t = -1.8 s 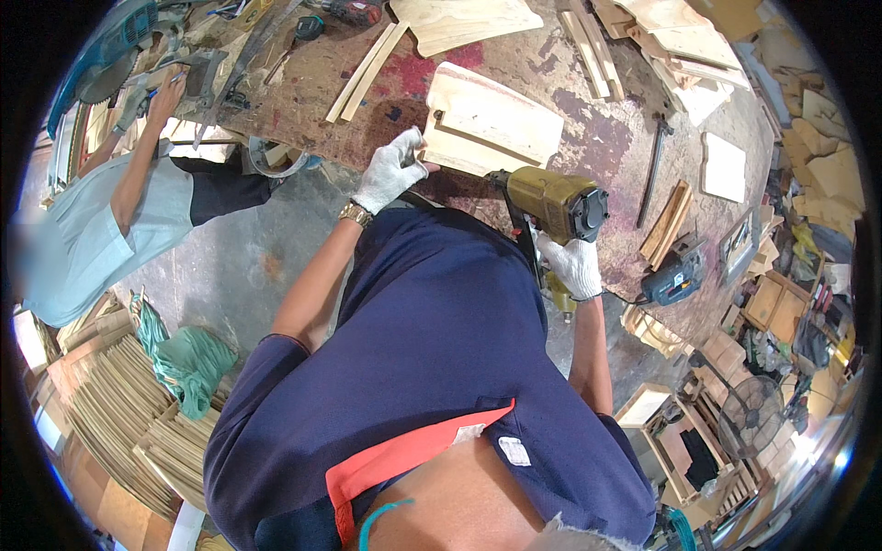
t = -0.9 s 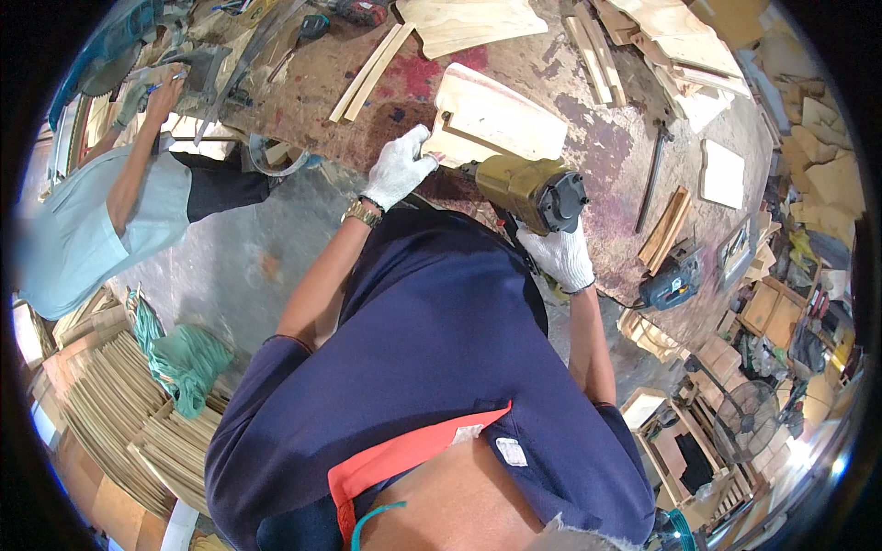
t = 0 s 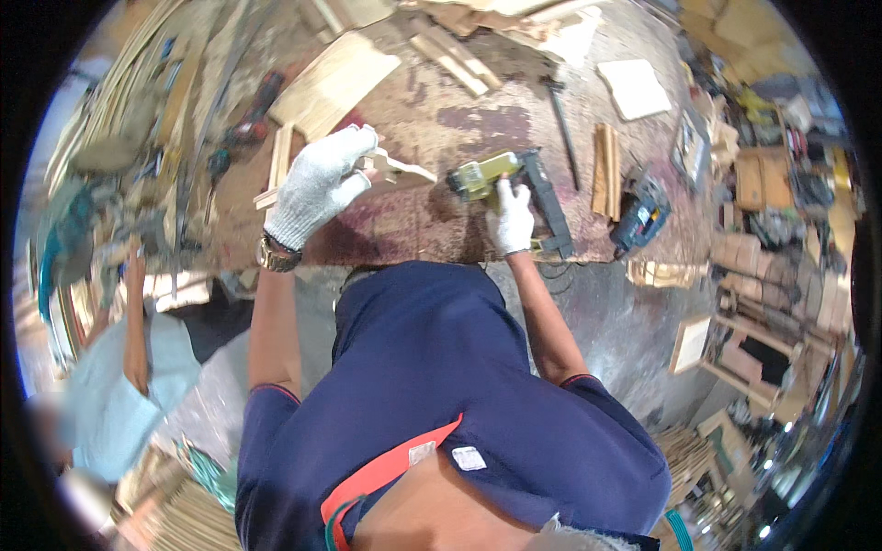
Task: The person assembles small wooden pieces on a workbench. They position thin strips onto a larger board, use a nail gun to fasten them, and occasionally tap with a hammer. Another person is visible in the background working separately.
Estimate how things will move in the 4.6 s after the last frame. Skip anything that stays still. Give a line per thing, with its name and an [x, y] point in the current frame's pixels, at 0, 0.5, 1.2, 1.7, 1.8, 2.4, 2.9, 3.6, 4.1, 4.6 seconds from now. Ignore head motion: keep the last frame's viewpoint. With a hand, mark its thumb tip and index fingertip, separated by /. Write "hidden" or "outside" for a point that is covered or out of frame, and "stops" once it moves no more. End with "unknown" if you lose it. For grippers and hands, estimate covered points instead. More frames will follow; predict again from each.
scalloped wooden board with attached strips: [389, 168] [382, 158] [372, 160] stops
brown wooden strip: [606, 171] [604, 165] [597, 170] [368, 197] [378, 201] [387, 189] [377, 192] [375, 193] [381, 192] [385, 195]
left hand: [367, 171]/[376, 139] [405, 128]/[401, 102] [324, 219]/[304, 208] [321, 189]/[326, 185] [326, 191]/[325, 183] [333, 196]/[329, 185] [327, 210]/[322, 207] [323, 203]/[316, 201] [334, 194]/[315, 197] [336, 199]/[331, 197]
right hand: [494, 208]/[507, 172] [599, 206]/[606, 205] [587, 189]/[586, 192] [423, 206]/[418, 196] [433, 217]/[427, 201] [477, 179]/[474, 164] [440, 195]/[441, 178] [437, 197]/[440, 176] [437, 187]/[444, 179] [468, 168]/[473, 163]

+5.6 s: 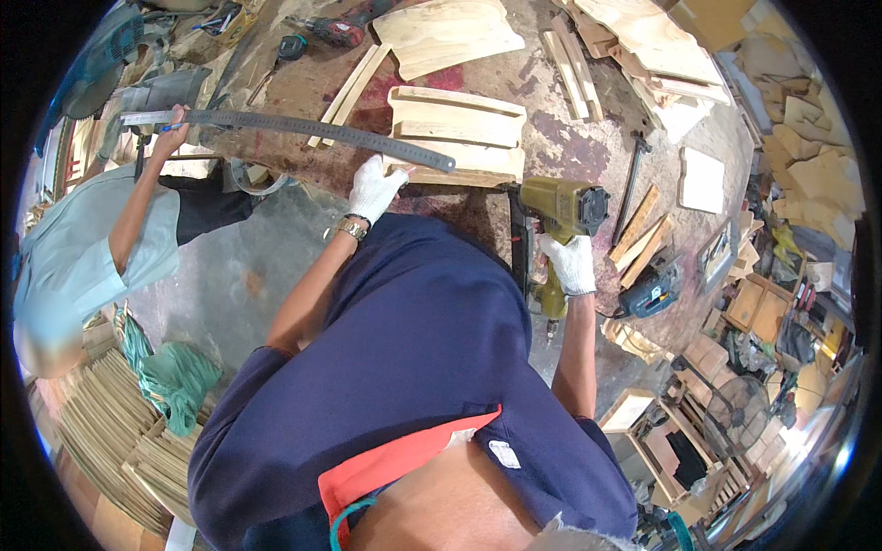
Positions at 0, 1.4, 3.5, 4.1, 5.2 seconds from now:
yellow-green pneumatic nail gun: [560, 216] [492, 198] [555, 224] stops
scalloped wooden board with attached strips: [456, 134] [456, 125] [481, 145] [483, 140] [484, 138]
brown wooden strip: [460, 178] [426, 172] hidden hidden hidden
claw hammer: [630, 186] [630, 186] [525, 226] [503, 214] [474, 234]
left hand: [408, 170]/[393, 175] [408, 169]/[390, 169] [433, 181]/[414, 192] [434, 177]/[418, 184] [437, 174]/[423, 183]
right hand: [542, 239]/[540, 235] [487, 225]/[490, 204] [515, 225]/[509, 232] [491, 215]/[494, 222] [458, 232]/[462, 233]

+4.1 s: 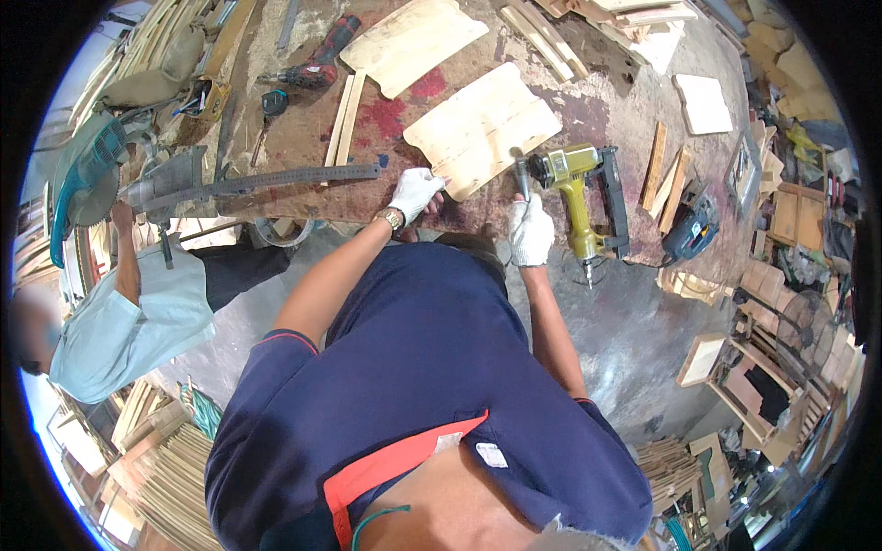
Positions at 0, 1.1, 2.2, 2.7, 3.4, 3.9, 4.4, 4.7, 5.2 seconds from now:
scalloped wooden board with attached strips: [482, 131] [483, 129] [456, 143] [458, 140] [458, 137] stops
claw hammer: [525, 196] [501, 222] [507, 190] [485, 153] [450, 176] [430, 167] [433, 184] [499, 132] [458, 158]
left hand: [449, 180]/[437, 192] [451, 177]/[441, 189] [416, 190]/[406, 200] [418, 185]/[413, 198] [421, 183]/[416, 197] [422, 183]/[417, 196] [421, 183]/[418, 193] [421, 177]/[417, 195] [419, 176]/[417, 191]
right hand: [514, 200]/[520, 206] [488, 225]/[493, 226] [510, 195]/[513, 203] [485, 165]/[485, 173] [464, 171]/[472, 183] [453, 175]/[465, 188] [453, 185]/[467, 195] [500, 145]/[498, 160] [471, 155]/[477, 165]

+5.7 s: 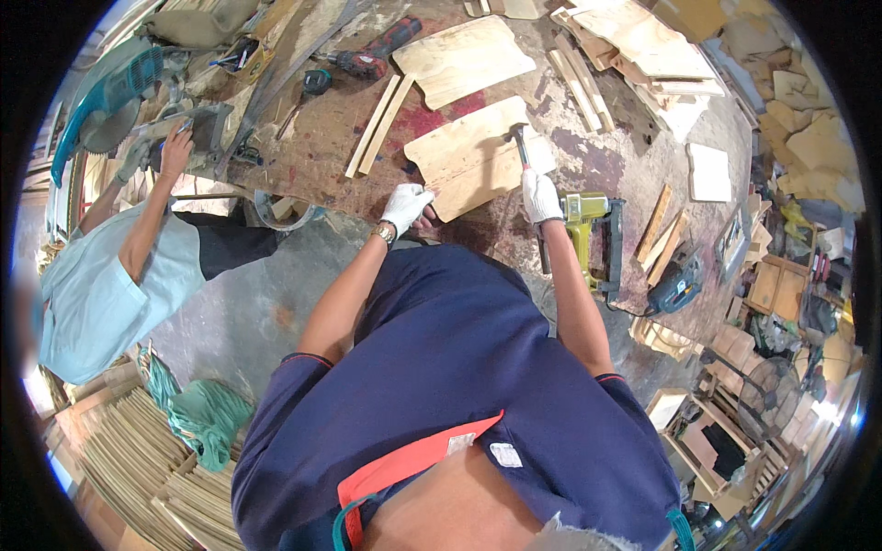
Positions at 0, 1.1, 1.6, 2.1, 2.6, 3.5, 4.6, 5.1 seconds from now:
scalloped wooden board with attached strips: [478, 157] [473, 158] [475, 158] [473, 159] [474, 159] [480, 155] [481, 152] [459, 145]
claw hammer: [528, 171] [508, 148] [538, 125] [512, 140] [504, 118] [470, 145] [446, 153] [545, 197]
left hand: [437, 190]/[430, 203] [432, 195]/[431, 205] [435, 195]/[432, 205] [434, 192]/[431, 205] [431, 195]/[433, 205] [432, 194]/[431, 206] [432, 192]/[429, 206] [431, 172]/[434, 171]
right hand: [528, 165]/[527, 173] [515, 133]/[516, 138] [531, 127]/[527, 138] [507, 136]/[519, 139] [498, 134]/[493, 155] [473, 144]/[480, 159] [451, 164]/[458, 174] [526, 205]/[532, 203]

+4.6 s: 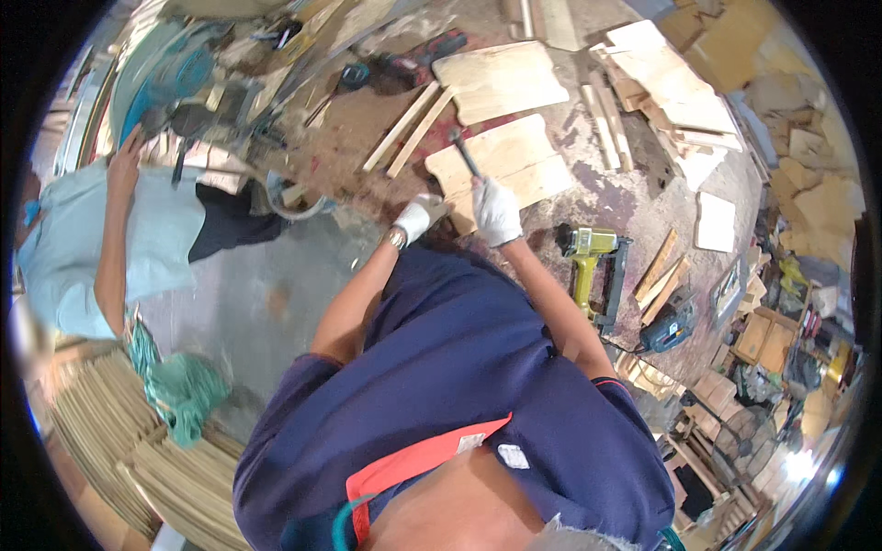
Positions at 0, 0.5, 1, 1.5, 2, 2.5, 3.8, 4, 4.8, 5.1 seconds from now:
scalloped wooden board with attached strips: [499, 172] [479, 162] [512, 103] [676, 86] [676, 86] [676, 86] hidden hidden hidden hidden
scalloped plain wooden board: [499, 81] [499, 81] [499, 81] [499, 81] [499, 81] [503, 76] [511, 186] stops
claw hammer: [475, 171] [557, 227] [558, 255] [581, 264] [653, 247] [666, 237] stops
thick pale wooden strip: [601, 127] [601, 127] [601, 127] [601, 127] [601, 127] [601, 127] [576, 161] [544, 178] [516, 192] [511, 195]
thin pale wooden strip: [420, 131] [420, 131] [420, 131] [420, 131] [420, 131] [420, 131] [409, 161] [393, 143] stops
left hand: [448, 205]/[443, 217] [452, 185]/[455, 184] [527, 131]/[523, 117] [629, 140]/[628, 134] [432, 162]/[428, 162] [493, 111]/[473, 98] [426, 161]/[422, 137] [421, 136]/[412, 120] [460, 191]/[457, 175] [450, 191]/[447, 179]
right hand: [473, 180]/[478, 191] [538, 231]/[544, 230] [533, 271]/[533, 267] [554, 285]/[554, 279] [639, 258]/[648, 254] [555, 267]/[577, 251] [567, 214]/[564, 220] [551, 230]/[556, 230] stops

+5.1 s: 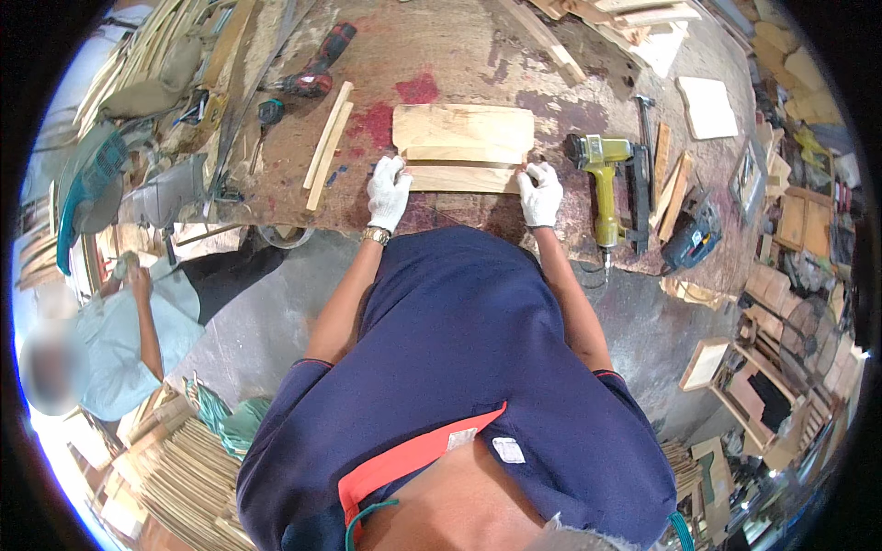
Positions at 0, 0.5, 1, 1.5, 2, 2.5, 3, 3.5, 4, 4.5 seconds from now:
left hand: [406, 173]/[399, 162] [407, 174]/[403, 166] [408, 173]/[402, 163] [401, 171]/[397, 164] [402, 165]/[395, 166] [409, 149]/[406, 159] [382, 149]/[398, 152] [405, 160]/[402, 151] stops

